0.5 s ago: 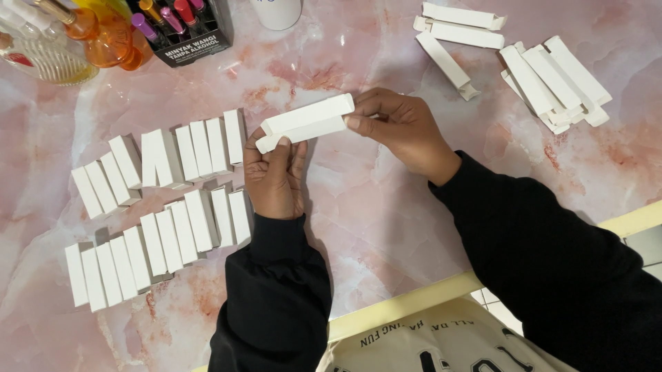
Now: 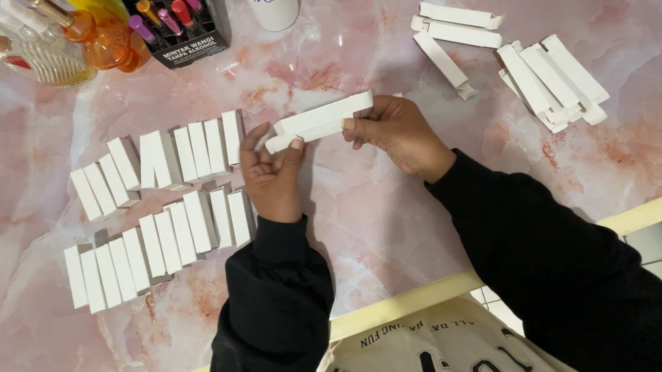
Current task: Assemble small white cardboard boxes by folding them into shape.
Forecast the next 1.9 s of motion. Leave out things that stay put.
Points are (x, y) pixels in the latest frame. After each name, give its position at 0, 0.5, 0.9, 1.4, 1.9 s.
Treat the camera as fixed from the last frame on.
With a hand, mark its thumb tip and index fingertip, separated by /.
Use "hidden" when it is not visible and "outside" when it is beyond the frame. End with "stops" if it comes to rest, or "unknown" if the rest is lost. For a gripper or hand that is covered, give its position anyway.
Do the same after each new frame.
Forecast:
small white cardboard box: (317, 120) (322, 120) (317, 115) (331, 125) (327, 128)
left hand: (297, 141)/(266, 127) (293, 136)/(275, 120) (296, 140)/(284, 133) (318, 149)/(306, 139) (308, 146)/(297, 138)
right hand: (341, 124)/(348, 124) (337, 128)/(345, 121) (342, 120)/(348, 97) (344, 121)/(351, 90) (348, 115)/(352, 103)

